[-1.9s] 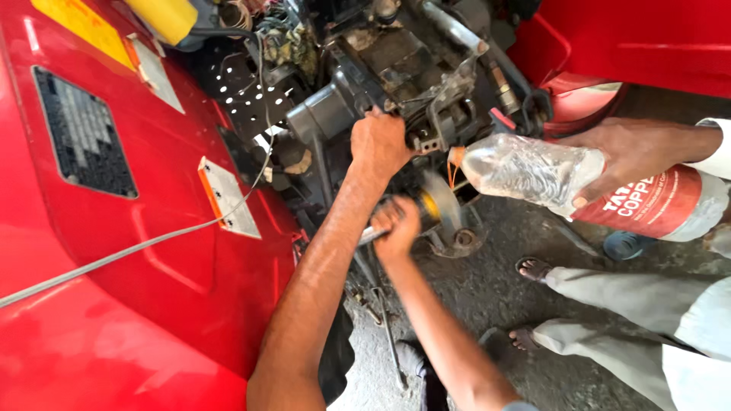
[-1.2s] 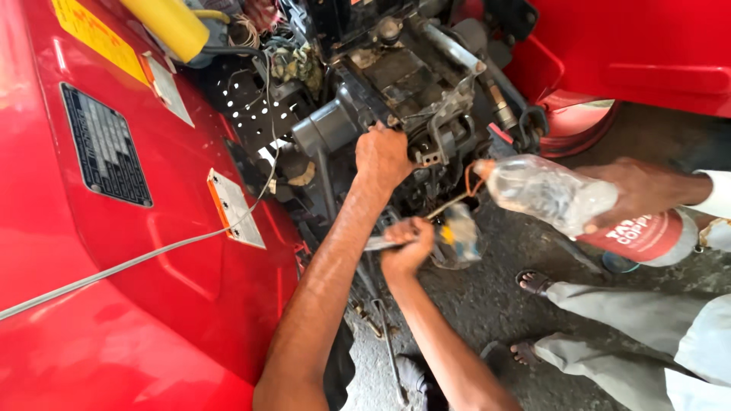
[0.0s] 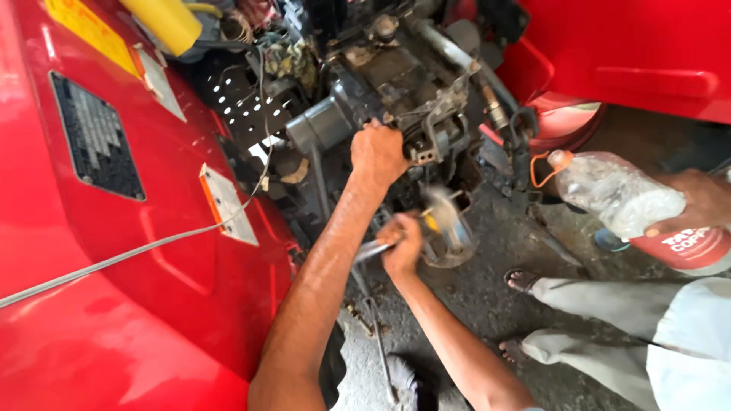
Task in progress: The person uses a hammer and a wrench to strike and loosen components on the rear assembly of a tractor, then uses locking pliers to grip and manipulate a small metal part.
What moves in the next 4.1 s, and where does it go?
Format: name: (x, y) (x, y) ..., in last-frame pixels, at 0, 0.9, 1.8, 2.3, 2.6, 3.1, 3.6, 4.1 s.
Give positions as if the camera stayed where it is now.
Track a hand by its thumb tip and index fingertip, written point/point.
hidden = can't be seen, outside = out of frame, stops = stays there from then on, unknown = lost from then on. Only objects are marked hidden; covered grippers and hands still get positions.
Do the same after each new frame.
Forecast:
small sledge hammer with yellow collar: (416, 226) (414, 234) (458, 375) (452, 342) (486, 298) (451, 288) (417, 284) (433, 283)
left hand: (411, 156)/(390, 137) (416, 162)/(387, 136) (445, 406)/outside (445, 369)/(458, 400) (480, 320)/(496, 350) (446, 302)/(464, 329) (412, 294)/(427, 321) (434, 321)/(435, 320)
right hand: (402, 213)/(404, 231) (404, 224)/(415, 238) (442, 347)/(447, 354) (438, 338)/(437, 337) (475, 291)/(470, 291) (440, 286)/(440, 289) (413, 282)/(411, 288) (429, 271)/(426, 278)

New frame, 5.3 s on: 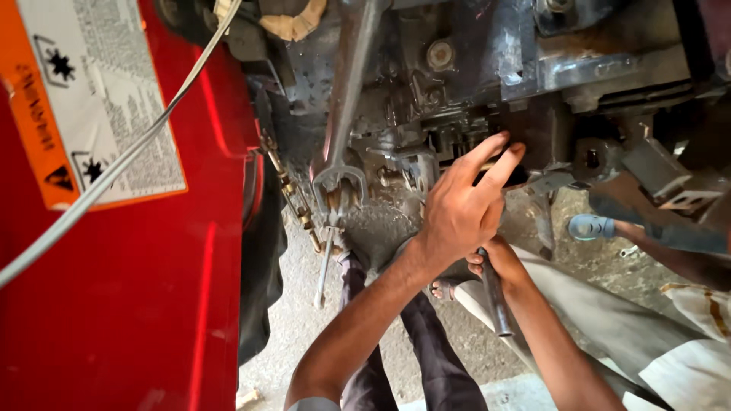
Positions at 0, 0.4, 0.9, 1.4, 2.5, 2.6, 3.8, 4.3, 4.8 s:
small sledge hammer with yellow collar: (487, 268) (489, 267) (489, 268) (489, 266) (489, 270) (491, 272) (490, 370) outside outside
left hand: (493, 182)/(517, 146) (485, 181)/(511, 146) (491, 179)/(512, 153) (496, 175)/(505, 165) (499, 200)/(514, 140) (500, 203)/(518, 149) (480, 341)/(474, 318) outside outside
right hand: (473, 232)/(473, 242) (472, 232)/(472, 238) (473, 227)/(471, 237) (471, 229)/(470, 235) (473, 224)/(467, 233) (472, 225)/(468, 230) (488, 346)/(485, 342) outside unknown

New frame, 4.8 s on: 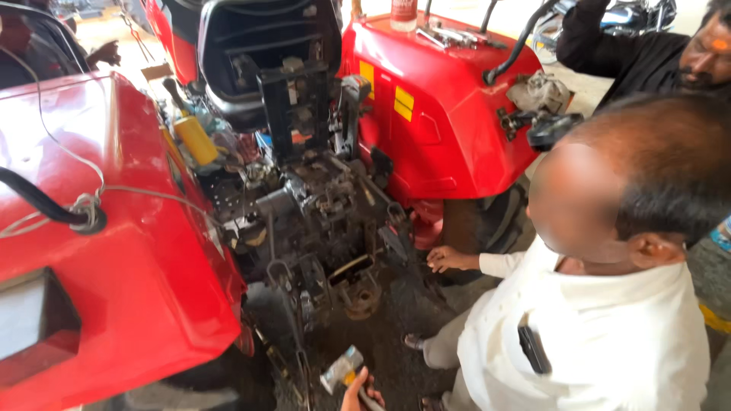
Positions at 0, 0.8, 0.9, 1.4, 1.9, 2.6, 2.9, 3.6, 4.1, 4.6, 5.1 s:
small sledge hammer with yellow collar: (354, 382) (345, 408) (336, 404) (323, 329) (316, 286) (282, 258) (285, 245) (297, 251) (317, 236) (301, 234) (263, 222)
silver locking pliers: hidden hidden hidden hidden hidden hidden hidden hidden (464, 32) (401, 78) (324, 202)
left hand: (367, 362)/(368, 372) outside outside (335, 336)/(332, 334) (328, 288)/(325, 293) (303, 263)/(301, 268) (306, 247)/(304, 253) (313, 251)/(302, 249) (325, 242)/(320, 234) (317, 236)/(313, 242) (278, 222)/(284, 222)

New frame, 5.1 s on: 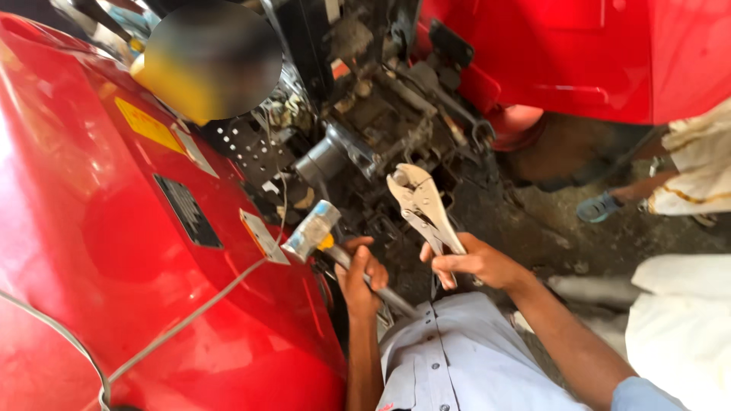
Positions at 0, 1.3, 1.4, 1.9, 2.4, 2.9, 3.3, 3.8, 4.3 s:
small sledge hammer with yellow collar: (340, 256) (396, 240) (414, 238) (426, 239) (420, 240) (418, 241) (430, 236) (425, 229) (425, 232)
silver locking pliers: (429, 217) (466, 198) (462, 204) (466, 186) (472, 175) (467, 170) (465, 169) (463, 178) (469, 184)
left hand: (362, 254)/(368, 246) (424, 247)/(427, 256) (437, 250)/(438, 258) (450, 246)/(449, 254) (445, 249)/(443, 256) (446, 252)/(444, 259) (453, 245)/(451, 249) stops
right hand: (437, 264)/(429, 260) (481, 222)/(468, 212) (477, 224)/(466, 215) (476, 209)/(464, 200) (480, 195)/(472, 186) (474, 189)/(468, 181) (464, 191)/(457, 184) (469, 195)/(464, 187) (477, 199)/(469, 191)

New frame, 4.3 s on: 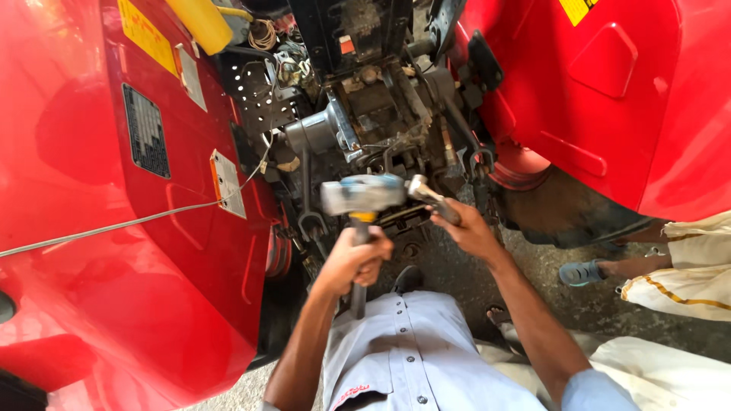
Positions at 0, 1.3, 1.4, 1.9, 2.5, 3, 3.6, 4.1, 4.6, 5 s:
small sledge hammer with yellow collar: (362, 231) (315, 250) (310, 253) (307, 244) (315, 246) (328, 235) (342, 237) (333, 245) (331, 247) (319, 252)
silver locking pliers: (435, 202) (376, 242) (371, 233) (377, 212) (381, 214) (378, 212) (376, 215) (350, 240) (350, 242) (365, 231)
left hand: (384, 249)/(381, 256) (331, 253)/(333, 264) (327, 252)/(328, 263) (321, 245)/(326, 253) (330, 251)/(332, 250) (337, 233)/(339, 244) (355, 240)/(362, 235) (346, 251)/(354, 245) (344, 258)/(354, 251) (334, 253)/(336, 253)
right hand: (436, 219)/(433, 209) (379, 275)/(383, 271) (371, 265)/(375, 259) (373, 240)/(382, 236) (378, 239)/(385, 234) (378, 238)/(383, 232) (371, 237)/(374, 234) (353, 262)/(358, 251) (345, 263)/(342, 252) (361, 251)/(364, 247)

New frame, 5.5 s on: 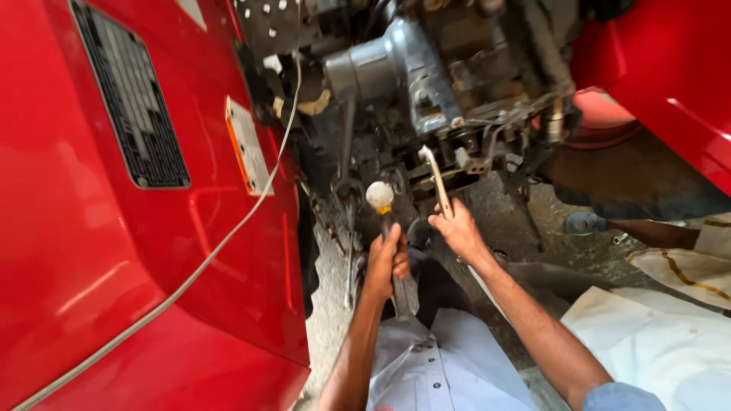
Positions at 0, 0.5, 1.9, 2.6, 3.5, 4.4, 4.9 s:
small sledge hammer with yellow collar: (388, 231) (393, 210) (351, 217) (375, 208) (370, 209) (361, 219) (401, 191)
left hand: (395, 227)/(402, 243) (410, 217)/(405, 224) (383, 221)/(376, 223) (402, 223)/(393, 221) (394, 219)/(386, 217) (388, 228)/(380, 226) (418, 213)/(411, 207)

